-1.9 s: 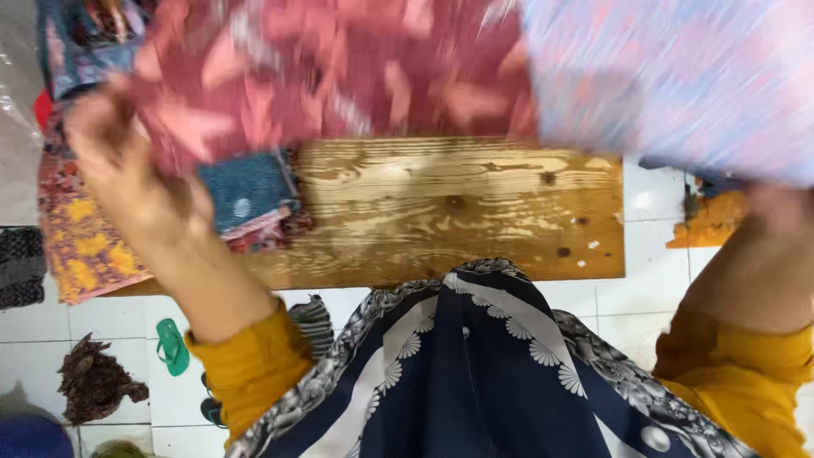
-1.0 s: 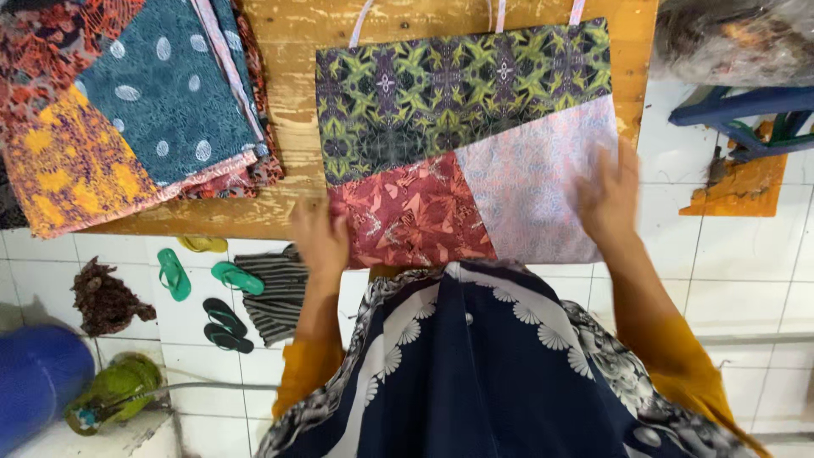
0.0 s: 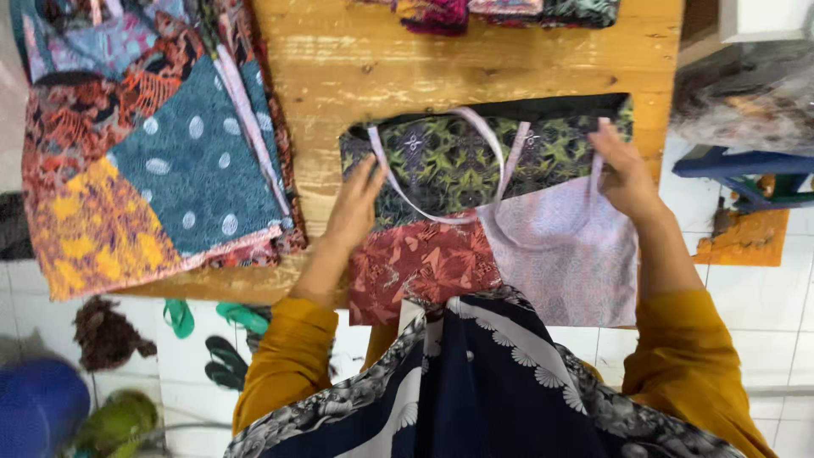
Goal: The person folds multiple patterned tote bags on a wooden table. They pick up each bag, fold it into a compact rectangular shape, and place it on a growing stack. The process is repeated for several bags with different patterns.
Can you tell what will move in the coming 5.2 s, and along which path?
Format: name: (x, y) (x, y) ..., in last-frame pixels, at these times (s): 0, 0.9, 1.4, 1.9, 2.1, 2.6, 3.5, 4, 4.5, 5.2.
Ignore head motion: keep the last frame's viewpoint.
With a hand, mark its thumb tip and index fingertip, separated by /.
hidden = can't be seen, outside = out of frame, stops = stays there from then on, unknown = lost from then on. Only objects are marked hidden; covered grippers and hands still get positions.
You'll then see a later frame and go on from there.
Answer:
green, red and lilac patchwork tote bag: (490, 210) (488, 226) (491, 259) (486, 194) (490, 197) (488, 182) (478, 199) (361, 216) (349, 183) (361, 214)
left hand: (374, 193)/(381, 163) (353, 311)/(353, 302) (337, 317)/(330, 317) (340, 164)/(343, 156) (355, 176)/(334, 163) (443, 161)/(447, 153) (376, 220)/(372, 210) (345, 301)/(335, 282) (358, 300)/(339, 275) (355, 305)/(354, 288)
right hand: (605, 163)/(597, 138) (585, 327)/(579, 301) (650, 302)/(644, 294) (604, 135)/(606, 135) (598, 132)/(609, 137) (593, 125)/(605, 126) (565, 103)/(569, 93) (368, 158)/(354, 132) (348, 241)/(338, 205) (416, 324)/(398, 299)

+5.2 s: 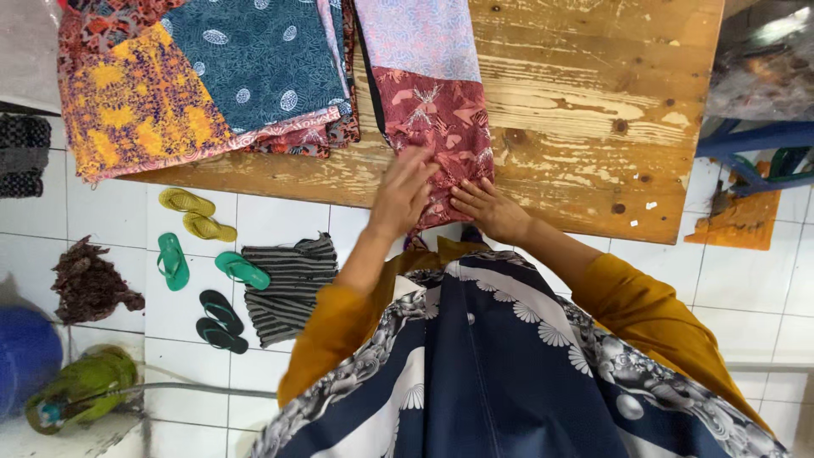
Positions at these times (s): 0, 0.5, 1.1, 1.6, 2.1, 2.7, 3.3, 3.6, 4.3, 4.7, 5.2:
green, red and lilac patchwork tote bag: (429, 95) (419, 76) (421, 77) (425, 83) (440, 65) (431, 65) (440, 87) (452, 108) (448, 116) (444, 118) (442, 129)
left hand: (418, 190)/(421, 168) (403, 190)/(394, 163) (395, 160)/(393, 166) (401, 158)/(395, 163) (424, 140)/(412, 139) (419, 138)/(399, 124) (428, 127)/(452, 70) (444, 154)/(445, 89) (437, 138)/(432, 102) (432, 141)/(429, 108) (430, 146)/(434, 121)
right hand: (469, 225)/(451, 199) (457, 138)/(456, 141) (470, 129)/(477, 116) (474, 179)/(459, 145) (486, 117)/(487, 109) (468, 146)/(453, 111) (450, 31)/(441, 2) (473, 57)/(443, 51) (503, 117)/(468, 96) (471, 104)/(457, 81) (468, 104)/(450, 80)

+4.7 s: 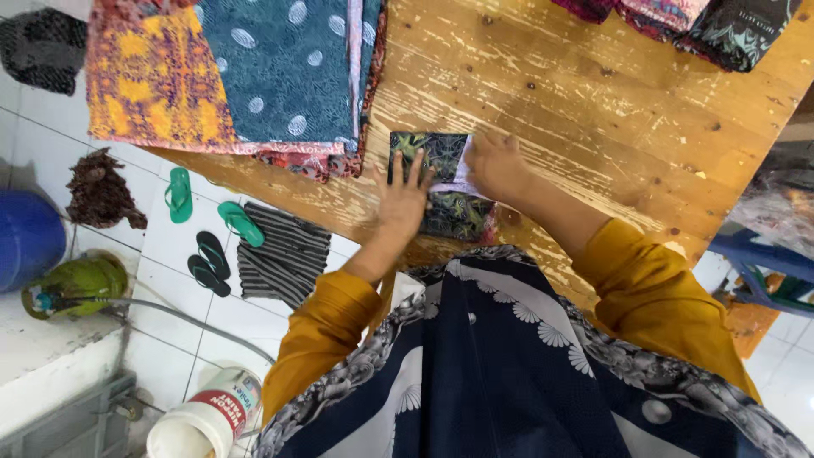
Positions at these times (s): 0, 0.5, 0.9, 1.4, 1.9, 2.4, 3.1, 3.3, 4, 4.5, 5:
green, red and lilac patchwork tote bag: (444, 184) (439, 195) (440, 186) (443, 185) (449, 189) (450, 190) (439, 222) (447, 213) (425, 151) (450, 161) (453, 164)
left hand: (426, 202)/(433, 170) (423, 206)/(435, 183) (416, 202)/(430, 173) (428, 206)/(424, 169) (429, 209)/(425, 169) (428, 187)/(418, 169) (407, 221)/(400, 208) (420, 228)/(416, 219) (436, 213)/(428, 176) (441, 224)/(466, 187) (443, 222)/(458, 147)
right hand: (474, 181)/(468, 153) (470, 182)/(460, 153) (470, 177)/(473, 140) (484, 172)/(486, 137) (489, 159)/(515, 128) (486, 167)/(503, 144) (480, 250)/(478, 251) (494, 233)/(491, 224) (462, 202)/(467, 177) (482, 98)/(496, 77) (481, 111)/(481, 96)

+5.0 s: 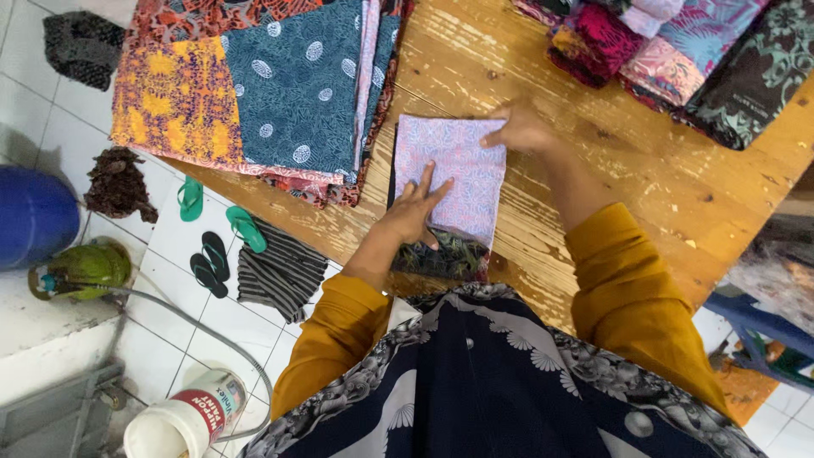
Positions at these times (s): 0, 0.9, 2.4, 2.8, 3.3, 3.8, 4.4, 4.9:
green, red and lilac patchwork tote bag: (448, 195) (444, 216) (434, 254) (434, 254) (439, 266) (464, 262) (475, 260) (494, 268)
left hand: (430, 251)/(453, 179) (430, 239)/(429, 190) (403, 248)/(396, 229) (398, 263)/(363, 233) (412, 269)/(406, 242) (422, 296)/(436, 289) (466, 264)/(463, 242) (470, 288)/(481, 269)
right hand: (482, 147)/(484, 131) (474, 223)/(462, 199) (445, 284)/(438, 253) (444, 287)/(445, 251) (470, 274)/(463, 241) (500, 264)/(500, 248) (507, 253)/(486, 227) (512, 288)/(505, 271)

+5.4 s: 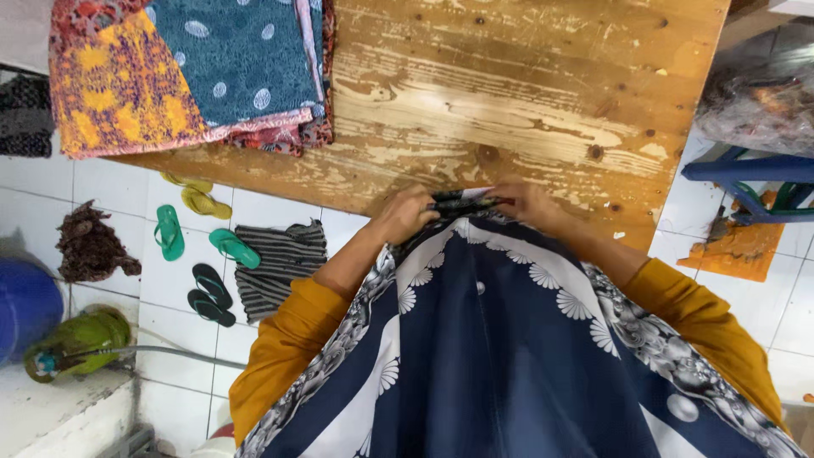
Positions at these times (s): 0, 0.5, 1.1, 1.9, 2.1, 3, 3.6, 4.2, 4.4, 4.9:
green, red and lilac patchwork tote bag: (463, 202) (463, 192) (466, 165) (461, 164) (459, 166) outside outside outside outside outside
left hand: (435, 215)/(432, 204) (427, 182)/(429, 165) (426, 152)/(432, 128) (453, 169)/(452, 141) (451, 166)/(447, 134) outside outside outside outside outside
right hand: (496, 209)/(487, 194) (504, 186)/(500, 163) (507, 141)/(501, 142) (477, 168)/(471, 141) (476, 166)/(470, 134) outside outside outside outside outside

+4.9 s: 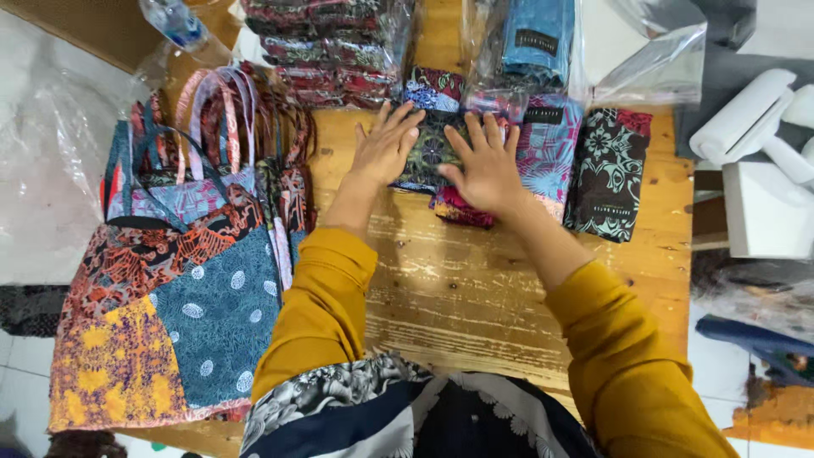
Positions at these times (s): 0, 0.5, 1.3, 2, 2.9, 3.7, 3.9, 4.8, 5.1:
green, red and lilac patchwork tote bag: (435, 146) (442, 149) (428, 168) (397, 316) (440, 374) stops
left hand: (416, 127)/(422, 108) (376, 143)/(380, 119) (406, 184)/(412, 168) (392, 329)/(397, 290) (402, 366)/(391, 341) (396, 387)/(411, 380) (399, 425)/(407, 381) (382, 389)/(376, 367) (401, 365)/(411, 348)
right hand: (444, 162)/(450, 123) (487, 138)/(485, 108) (462, 195)/(437, 169) (403, 340)/(394, 306) (422, 430)/(407, 401) (430, 428)/(415, 405) (423, 413)/(418, 394) (453, 403)/(451, 355) (451, 400)/(449, 353)

